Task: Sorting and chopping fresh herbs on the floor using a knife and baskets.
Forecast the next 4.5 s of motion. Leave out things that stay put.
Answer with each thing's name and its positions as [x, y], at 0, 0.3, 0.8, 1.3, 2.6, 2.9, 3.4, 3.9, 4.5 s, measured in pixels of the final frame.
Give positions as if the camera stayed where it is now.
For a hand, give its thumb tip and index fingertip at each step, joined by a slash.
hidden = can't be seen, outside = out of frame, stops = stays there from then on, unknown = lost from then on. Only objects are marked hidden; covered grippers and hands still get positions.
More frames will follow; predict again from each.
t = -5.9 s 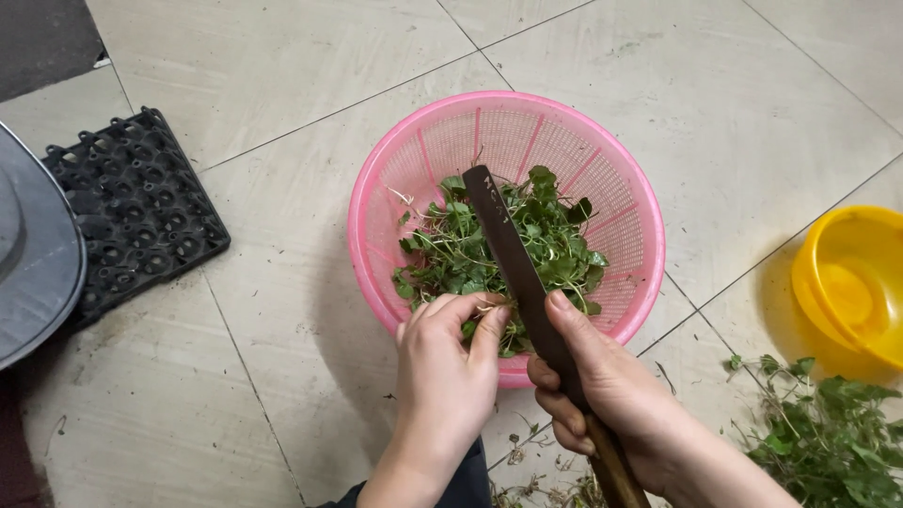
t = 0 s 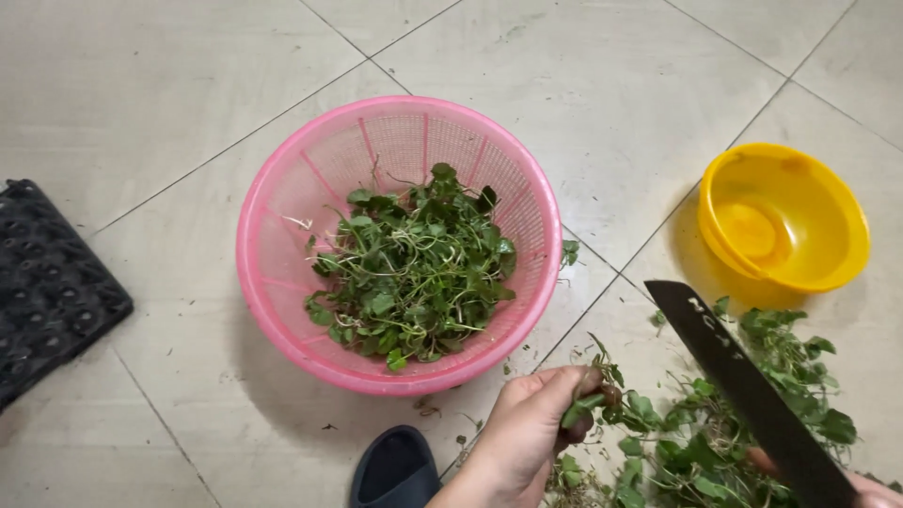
cleaver with wooden handle: hidden [741, 376] [720, 369] [638, 358] [515, 368] [511, 369] [463, 275] [491, 282] [467, 341]
leafy herb sprig: [600, 388] [582, 388] [568, 387] [529, 370] [525, 382] [515, 382] [460, 345] [403, 326] [425, 334]
left hand: [586, 376]/[602, 386] [563, 377]/[573, 387] [546, 376]/[560, 390] [517, 382]/[517, 368] [502, 392]/[499, 373] [494, 392]/[492, 367] [450, 366]/[445, 349] [398, 344]/[408, 334] [420, 354]/[434, 343]

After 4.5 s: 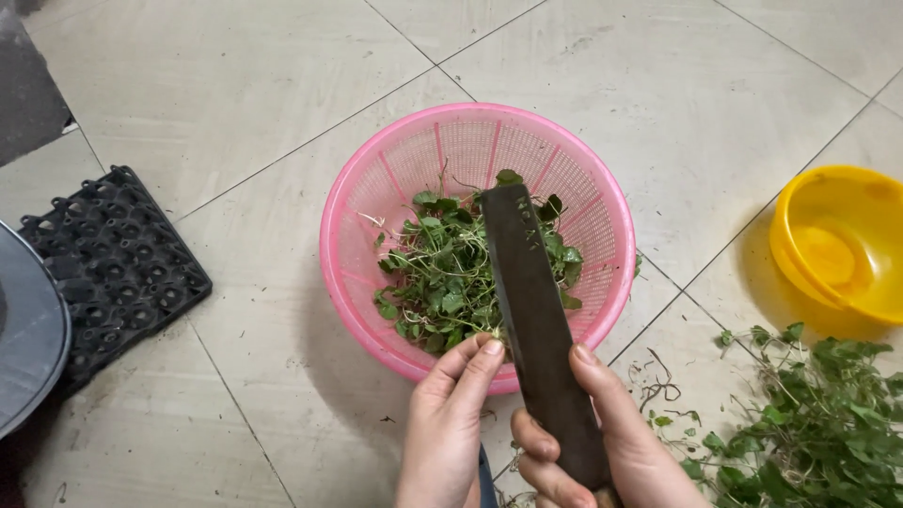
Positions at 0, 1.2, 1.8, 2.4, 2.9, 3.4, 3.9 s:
cleaver with wooden handle: [543, 346] [542, 333] [527, 325] [529, 274] [582, 267] [705, 409] [775, 478]
leafy herb sprig: [495, 336] [490, 341] [495, 348] [473, 349] hidden hidden hidden
left hand: [491, 355]/[502, 346] [479, 356]/[500, 350] [487, 362]/[504, 355] [470, 371]/[480, 358] [566, 497]/[583, 461] outside/[555, 504] outside
right hand: [580, 354]/[524, 344] [585, 323]/[510, 364] [569, 325]/[534, 407] [566, 261]/[515, 322] [607, 276]/[598, 336] [766, 443]/[718, 442] outside/[797, 506]

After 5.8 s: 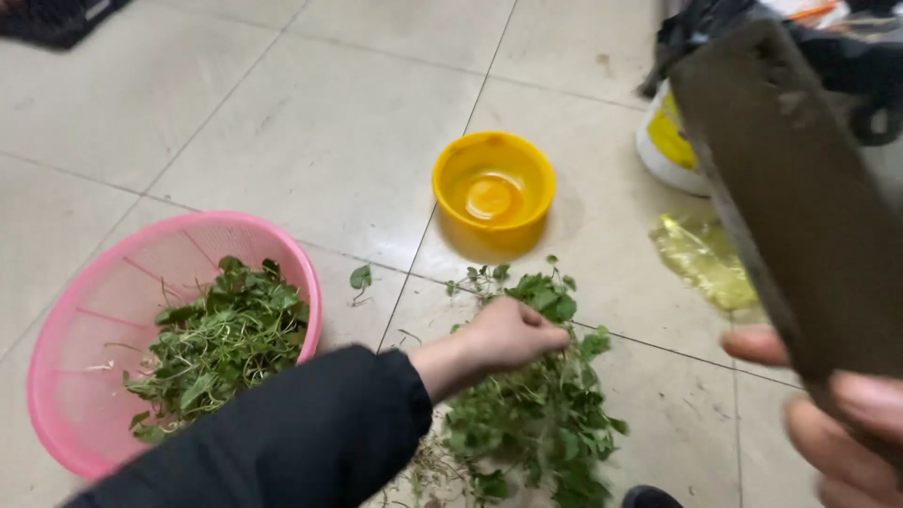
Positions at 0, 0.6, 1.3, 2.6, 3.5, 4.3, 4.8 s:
cleaver with wooden handle: [804, 247] outside outside outside outside outside outside
tangled bunch of green herbs: [533, 402] [533, 402] [519, 367] [550, 416] [474, 367] [583, 351] [545, 379]
left hand: [567, 345]/[556, 356] [493, 373]/[482, 374] [523, 370]/[508, 353] [469, 280]/[466, 260] [528, 403]/[524, 382] [564, 334]/[560, 305] [521, 311]/[531, 287]
right hand: [861, 385]/[753, 340] outside outside/[822, 363] outside/[865, 375] outside/[881, 352] outside outside

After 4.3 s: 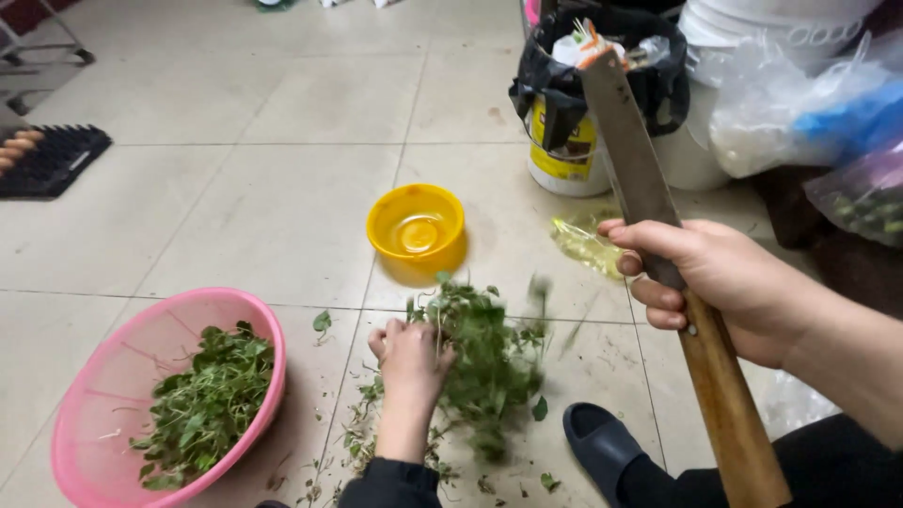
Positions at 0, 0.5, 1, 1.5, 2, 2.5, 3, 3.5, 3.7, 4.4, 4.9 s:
cleaver with wooden handle: [649, 212] [638, 223] [615, 227] [535, 233] [517, 238] [482, 320] [441, 371] [504, 304] [439, 370] [513, 325] [695, 122]
tangled bunch of green herbs: [483, 360] [450, 388] [418, 349] [382, 349] [393, 297] [369, 301] [372, 300] [389, 311] [380, 309] [371, 257] [416, 272]
left hand: [456, 348]/[450, 327] [411, 336]/[418, 318] [359, 263]/[382, 245] [330, 230]/[329, 184] [306, 216]/[321, 199] [322, 230]/[343, 213] [317, 237]/[333, 221] [339, 242]/[355, 219] [337, 242]/[350, 214] [342, 229]/[357, 199] [377, 270]/[379, 234]
right hand: [627, 235]/[602, 237] [616, 242]/[591, 243] [592, 248]/[569, 250] [515, 292]/[525, 253] [491, 242]/[465, 277] [473, 360]/[455, 358] [451, 414]/[442, 386] [486, 372]/[474, 360] [455, 415]/[446, 398] [496, 382]/[488, 360] [646, 188]/[638, 155]

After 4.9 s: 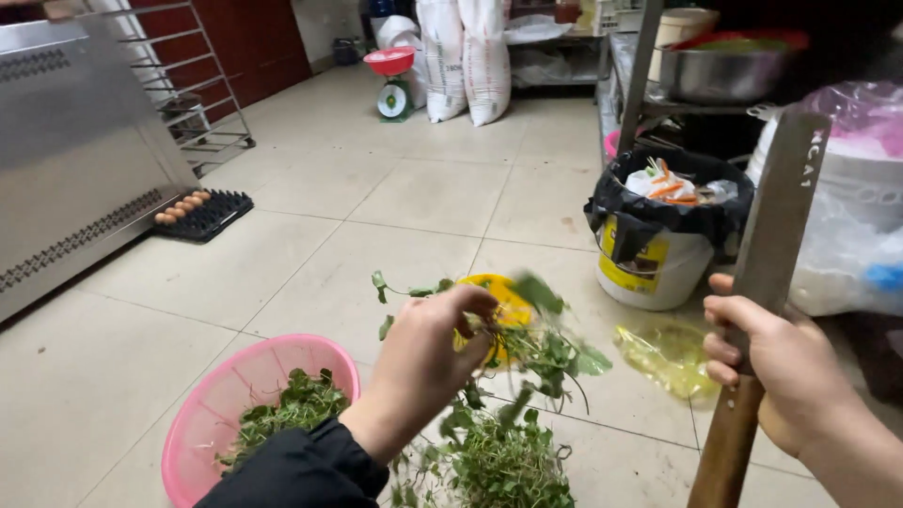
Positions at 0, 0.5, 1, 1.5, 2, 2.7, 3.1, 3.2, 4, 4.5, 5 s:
cleaver with wooden handle: [766, 261] [709, 303] [649, 308] [596, 358] [561, 363] [516, 326] [523, 330] [525, 329] [590, 322] [605, 322] [547, 418]
tangled bunch of green herbs: [519, 343] [497, 351] [541, 378] [492, 365] [488, 363] [522, 354] [541, 351] [546, 354] [537, 435] [550, 458] [550, 458]
long-stemmed herb sprig: hidden hidden hidden hidden hidden hidden hidden hidden [616, 356] [662, 341] [581, 378]
left hand: [485, 337]/[492, 309] [488, 352]/[489, 329] [518, 375]/[521, 358] [510, 360]/[514, 335] [504, 365]/[504, 320] [512, 368]/[503, 335] [519, 384]/[512, 336] [521, 387]/[514, 335] [472, 477]/[484, 442] [482, 493]/[486, 487] [530, 402]/[527, 376]
right hand: [720, 308]/[715, 280] [662, 363]/[646, 334] [609, 382]/[609, 328] [632, 351]/[549, 374] [587, 365]/[533, 366] [540, 386]/[520, 351] [542, 382]/[531, 356] [545, 379]/[534, 358] [614, 359]/[590, 359] [626, 363]/[605, 364] [540, 457]/[559, 452]

